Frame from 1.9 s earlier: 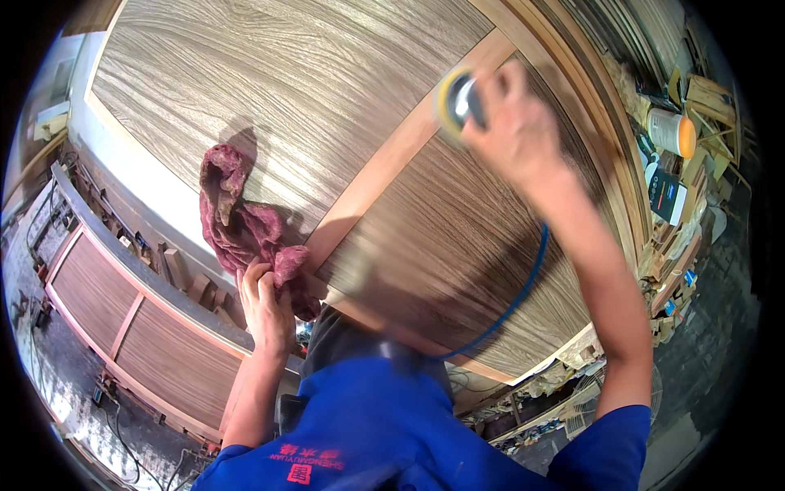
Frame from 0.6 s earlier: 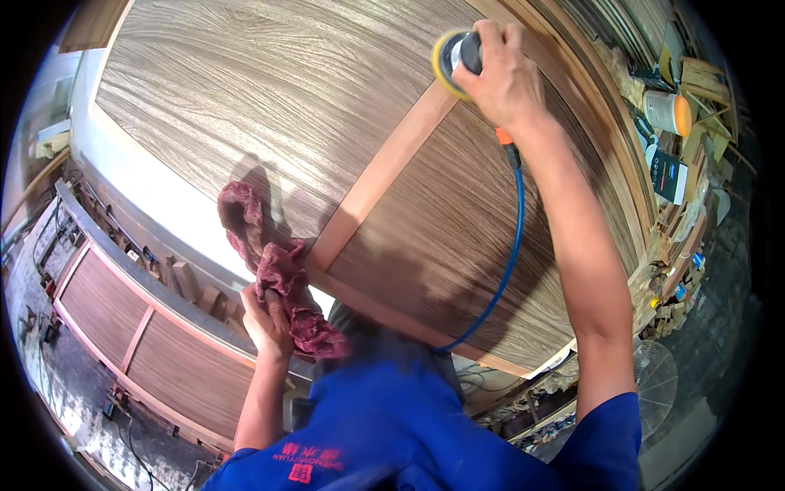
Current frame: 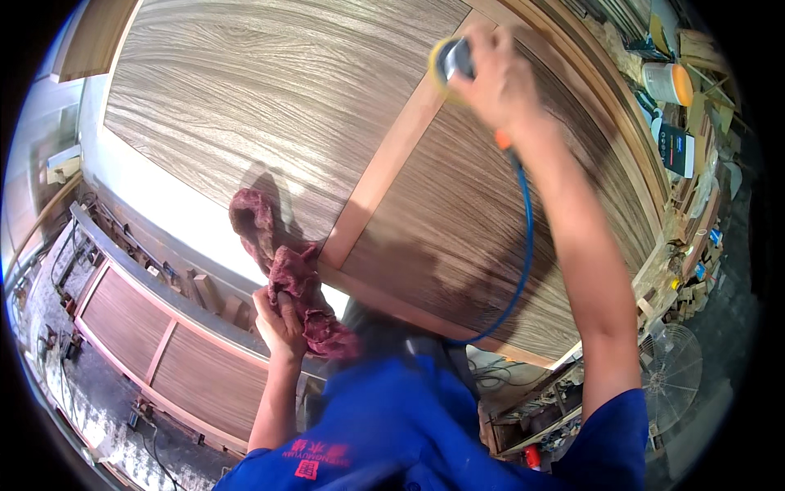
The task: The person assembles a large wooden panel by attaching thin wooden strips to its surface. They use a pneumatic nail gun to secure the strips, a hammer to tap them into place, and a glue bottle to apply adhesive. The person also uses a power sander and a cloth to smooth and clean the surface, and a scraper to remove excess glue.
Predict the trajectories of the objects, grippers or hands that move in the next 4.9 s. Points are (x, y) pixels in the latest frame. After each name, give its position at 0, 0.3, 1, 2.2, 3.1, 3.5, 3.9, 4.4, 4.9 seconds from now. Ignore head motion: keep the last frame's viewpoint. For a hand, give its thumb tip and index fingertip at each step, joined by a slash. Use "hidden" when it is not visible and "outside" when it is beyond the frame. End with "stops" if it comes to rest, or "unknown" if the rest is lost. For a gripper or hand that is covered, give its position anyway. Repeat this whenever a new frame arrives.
yellow-rimmed pneumatic sander: (454, 65) (365, 291) (605, 366) (653, 323) hidden hidden hidden hidden hidden
maroon cloth: (288, 273) (272, 279) (596, 345) (671, 280) (671, 280) (671, 280) (671, 280) (671, 280) hidden
large framed wooden panel: (390, 160) (390, 160) (390, 160) (390, 160) (390, 160) (390, 160) (407, 147) (387, 186) (399, 182)
left hand: (280, 293)/(277, 289) (255, 299)/(255, 295) (651, 354)/(643, 351) (500, 340)/(495, 329) unknown
right hand: (452, 71)/(470, 35) (368, 319)/(356, 287) (585, 365)/(601, 355) (631, 322)/(631, 320) (462, 328)/(464, 326) (457, 314)/(442, 320) (477, 310)/(462, 299) (493, 265)/(493, 272) (545, 82)/(553, 109)

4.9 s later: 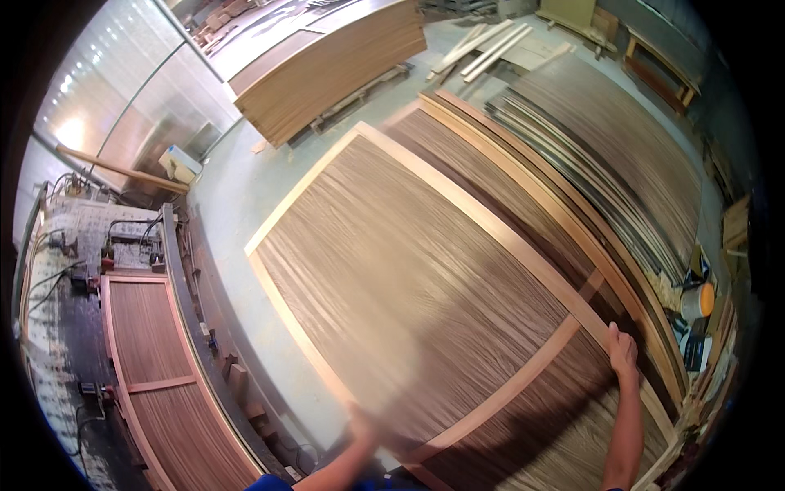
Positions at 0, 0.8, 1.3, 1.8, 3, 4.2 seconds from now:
large framed wooden panel: (509, 387) (198, 314) (143, 160) (174, 68) (300, 12) (303, 24)
left hand: (346, 408)/(360, 407) (266, 341)/(291, 341) (222, 235)/(242, 237) (233, 147)/(250, 150) (296, 74)/(301, 79) (300, 75)/(308, 82)
right hand: (614, 326)/(613, 344) (17, 253)/(51, 353) (114, 53)/(152, 30) (188, 1)/outside (325, 1)/(333, 4) (401, 2)/outside

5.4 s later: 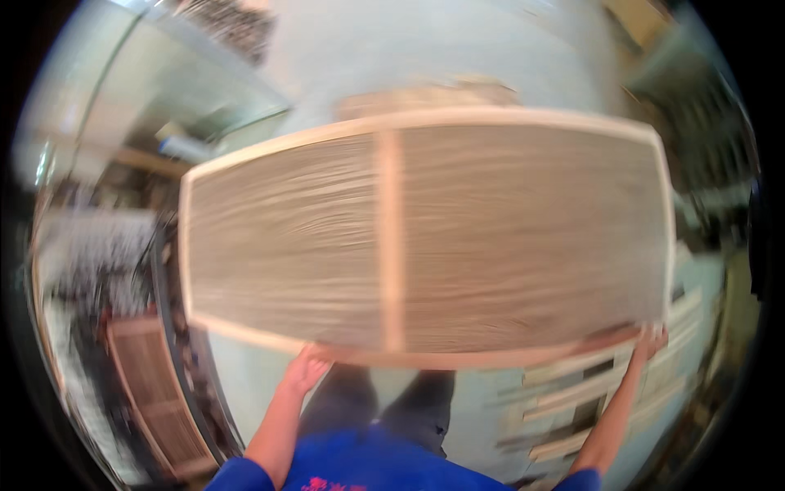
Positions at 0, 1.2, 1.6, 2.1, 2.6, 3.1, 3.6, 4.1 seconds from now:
large framed wooden panel: (391, 239) (400, 227) (395, 227) (434, 488) stops
left hand: (307, 341)/(321, 344) (219, 318)/(226, 313) (222, 315)/(230, 310) (262, 380)/(269, 379) (229, 403)/(230, 402) (214, 435)/(214, 433) (235, 487)/(235, 485) outside
right hand: (649, 325)/(660, 325) (259, 152)/(276, 133) (241, 192)/(244, 168) (200, 476)/(204, 479) outside outside outside outside

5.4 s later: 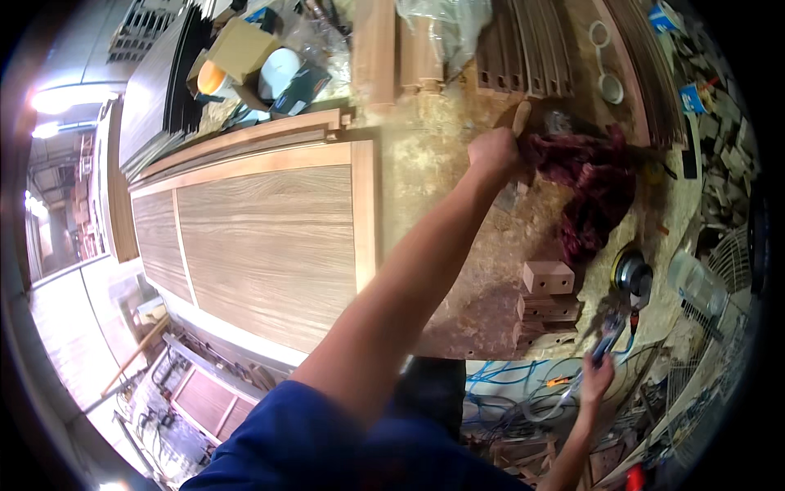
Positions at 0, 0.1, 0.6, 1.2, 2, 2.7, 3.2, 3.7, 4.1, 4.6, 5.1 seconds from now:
blue pneumatic nail gun: (606, 338) (598, 338) (462, 299) (449, 311) stops
wide wooden-handled scraper: (516, 137) (493, 136) (307, 311) (222, 340) (165, 264) stops
narrow wooden-handled scraper: hidden hidden hidden (235, 323) (187, 256) (181, 260) (212, 336) (213, 333) (207, 329) (184, 190) (181, 202)
left hand: (510, 162)/(496, 151) (505, 169)/(489, 162) (328, 312)/(326, 308) (229, 337)/(231, 325) (183, 253)/(175, 238) (184, 250)/(177, 237) (196, 269)/(187, 255) (195, 268)/(189, 253) (195, 270)/(188, 256) (202, 281)/(194, 263) (205, 283)/(198, 263)
right hand: (590, 346)/(597, 347) (577, 359)/(584, 360) (451, 321)/(470, 317) (233, 335)/(237, 333) (184, 254)/(187, 259) (179, 263)/(182, 264) (213, 335)/(209, 332) (213, 335)/(212, 333) (206, 327)/(206, 325) (184, 200)/(188, 193) (178, 210)/(184, 206)

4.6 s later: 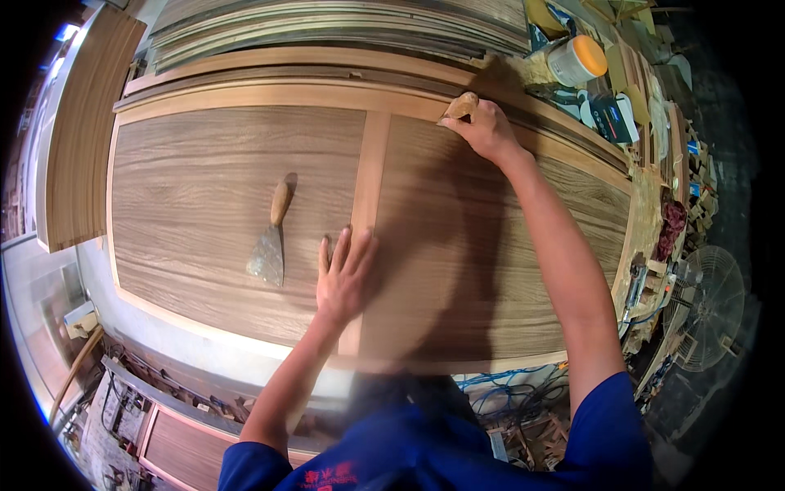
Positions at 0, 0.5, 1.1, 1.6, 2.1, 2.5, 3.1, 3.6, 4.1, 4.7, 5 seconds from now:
narrow wooden-handled scraper: (457, 110) (469, 126) (637, 211) (627, 181) (648, 180) (652, 223) (595, 366) (613, 314) (593, 282) (413, 177) (408, 175)
left hand: (376, 275)/(373, 239) (367, 277)/(366, 241) (538, 205)/(544, 172) (565, 197)/(570, 165) (561, 197)/(567, 164) (561, 193)/(565, 162) (552, 175)/(553, 145) (562, 191)/(568, 162) (413, 252)/(402, 217) (375, 241)/(350, 205) (374, 246)/(349, 208)
right hand: (446, 123)/(454, 117) (451, 135)/(457, 135) (631, 212)/(631, 212) (622, 188)/(622, 187) (637, 184)/(636, 183) (644, 222)/(642, 218) (593, 358)/(593, 358) (608, 309)/(613, 306) (585, 278)/(582, 272) (399, 175)/(401, 161) (391, 170)/(391, 159)

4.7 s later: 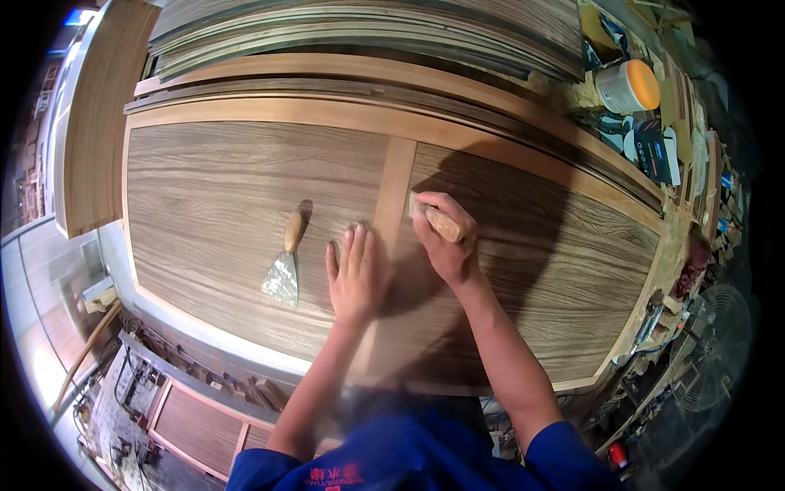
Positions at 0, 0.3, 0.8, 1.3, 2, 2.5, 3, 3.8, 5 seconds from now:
narrow wooden-handled scraper: (434, 218) (428, 216) (441, 281) (408, 388) (409, 377) (446, 373) (492, 194) (496, 177) (479, 184)
left hand: (391, 269)/(367, 233) (390, 273)/(366, 236) (390, 267)/(368, 231) (397, 251)/(372, 215) (398, 276)/(392, 245) (395, 276)/(394, 250) (387, 297)/(391, 265) (384, 307)/(389, 280) (385, 310)/(386, 284)
right hand: (419, 214)/(422, 199) (410, 208)/(411, 196) (418, 277)/(420, 270) (410, 388)/(400, 382) (403, 381)/(402, 376) (431, 374)/(433, 369) (480, 193)/(481, 189) (482, 175)/(481, 166) (484, 173)/(476, 165)

